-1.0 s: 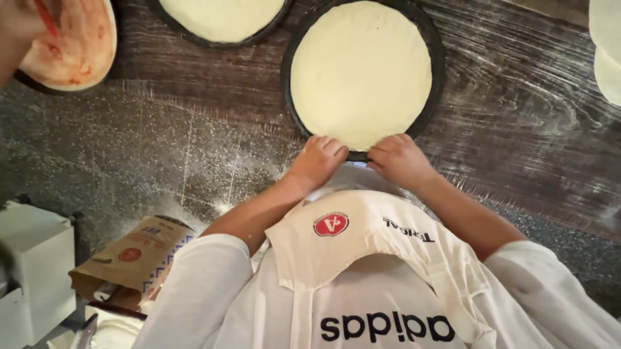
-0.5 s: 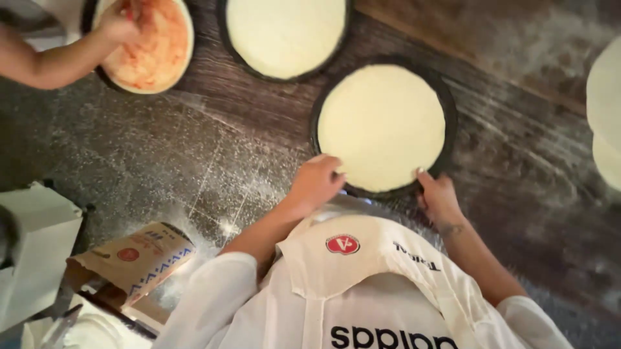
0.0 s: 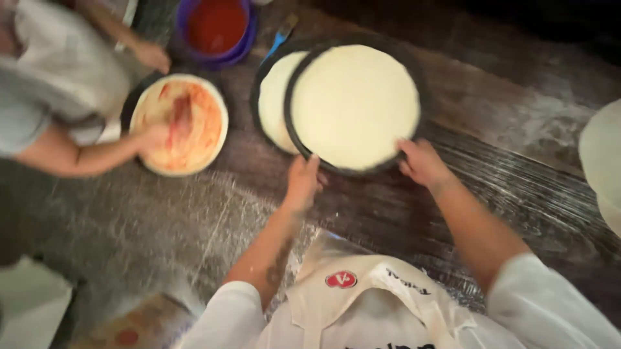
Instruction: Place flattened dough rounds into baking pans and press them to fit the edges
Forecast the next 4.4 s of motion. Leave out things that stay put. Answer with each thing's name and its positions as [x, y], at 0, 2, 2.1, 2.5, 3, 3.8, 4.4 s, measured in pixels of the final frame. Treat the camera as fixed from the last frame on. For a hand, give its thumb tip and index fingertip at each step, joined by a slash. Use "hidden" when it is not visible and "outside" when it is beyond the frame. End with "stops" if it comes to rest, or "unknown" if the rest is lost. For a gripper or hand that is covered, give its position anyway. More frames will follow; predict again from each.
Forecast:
black pan lined with dough: [354, 107] [332, 60] stops
greased black baking pan: hidden hidden outside [437, 213] stops
flattened dough round: hidden [611, 159] [611, 159] [611, 159] [589, 161] outside [506, 215]
left hand: [313, 158]/[318, 165] [463, 229]/[462, 222] [472, 235]/[472, 226] [380, 209]/[368, 204] [450, 202]/[441, 198] outside [431, 177]/[462, 188]

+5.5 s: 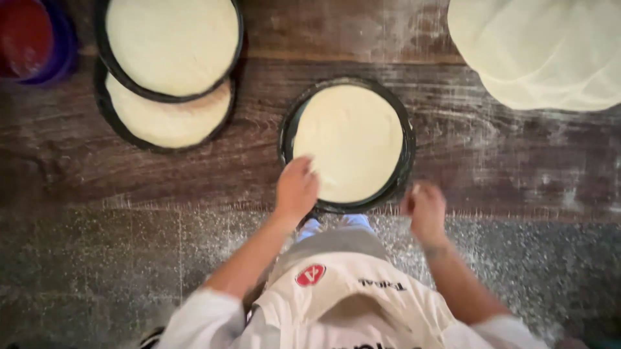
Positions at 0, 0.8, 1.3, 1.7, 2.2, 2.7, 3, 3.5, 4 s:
greased black baking pan: [346, 145] [345, 148] [314, 160] [310, 156] [308, 156] [307, 155] [303, 154] stops
flattened dough round: [348, 142] [346, 144] [314, 161] [308, 156] [306, 156] [305, 155] [302, 154] [303, 159] [298, 159]
left hand: [314, 172]/[312, 158] [400, 174]/[405, 139] [336, 177]/[315, 147] [352, 140]/[326, 106] [332, 131]/[305, 108] [352, 130]/[329, 103] [321, 208]/[313, 176] [265, 216]/[274, 222] [270, 208]/[275, 216]
right hand: [418, 188]/[412, 188] [414, 130]/[412, 133] [375, 204]/[374, 215] [361, 125]/[371, 132] [362, 130]/[371, 135] [362, 125]/[372, 127] [342, 127]/[347, 107] [268, 203]/[253, 176] [255, 185]/[242, 159]

